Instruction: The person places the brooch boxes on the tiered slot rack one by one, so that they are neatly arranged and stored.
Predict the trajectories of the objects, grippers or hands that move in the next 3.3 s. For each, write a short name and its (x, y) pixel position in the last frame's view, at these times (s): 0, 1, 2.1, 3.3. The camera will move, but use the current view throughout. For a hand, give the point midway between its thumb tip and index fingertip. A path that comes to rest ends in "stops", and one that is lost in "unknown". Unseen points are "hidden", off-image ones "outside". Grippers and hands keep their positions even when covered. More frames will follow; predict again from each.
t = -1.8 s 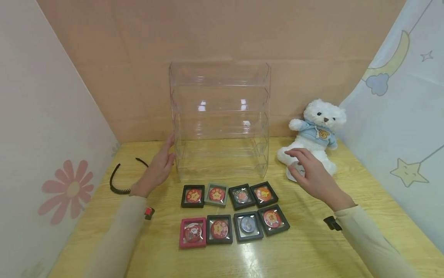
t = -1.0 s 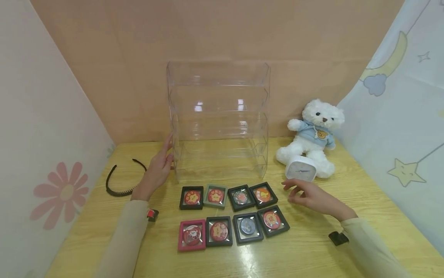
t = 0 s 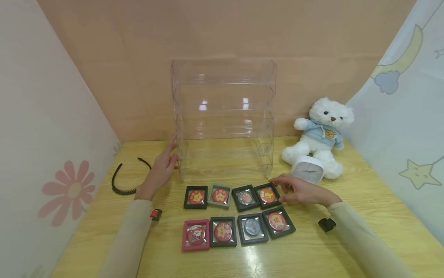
black brooch box with red and orange badge: (268, 195) (271, 193) (256, 173) (219, 149)
right hand: (279, 192) (284, 190) (270, 172) (231, 146)

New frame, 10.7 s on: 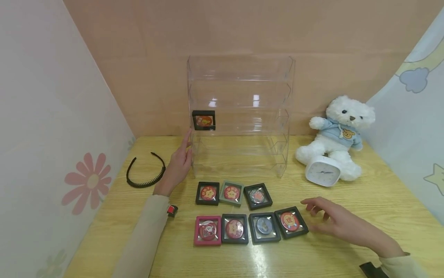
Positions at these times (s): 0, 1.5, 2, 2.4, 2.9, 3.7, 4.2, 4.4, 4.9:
black brooch box with red and gold character badge: (291, 222) (291, 222) (294, 224) (295, 223) (295, 223) (292, 200) (277, 180) (272, 171) (260, 157)
right hand: (311, 217) (304, 223) (309, 227) (310, 224) (312, 219) (310, 199) (296, 177) (291, 169) (278, 153)

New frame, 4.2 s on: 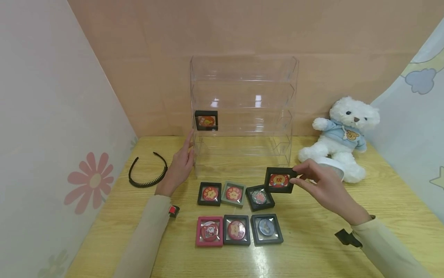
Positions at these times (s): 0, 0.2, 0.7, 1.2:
black brooch box with red and gold character badge: (280, 181) (275, 172) (263, 158) (252, 147)
right hand: (299, 179) (294, 170) (281, 154) (269, 143)

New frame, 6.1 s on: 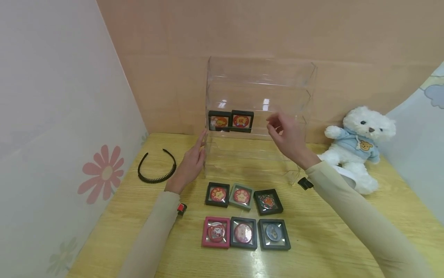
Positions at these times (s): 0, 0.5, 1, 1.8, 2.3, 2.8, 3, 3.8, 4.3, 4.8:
right hand: (272, 122) (282, 146) (292, 171) (294, 202) (291, 202) (287, 201) (285, 201) (282, 202) (283, 202) (286, 197)

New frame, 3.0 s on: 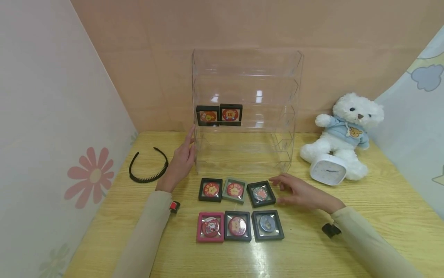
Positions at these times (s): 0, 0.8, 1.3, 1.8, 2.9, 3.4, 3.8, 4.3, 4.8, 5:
black brooch box with dark green and orange badge: (261, 194) (261, 193) (262, 193) (264, 192) (266, 181) (266, 168) (264, 154) (261, 136) (260, 120) (259, 116)
right hand: (277, 192) (274, 194) (276, 194) (278, 189) (281, 177) (282, 164) (281, 149) (279, 132) (277, 114) (276, 109)

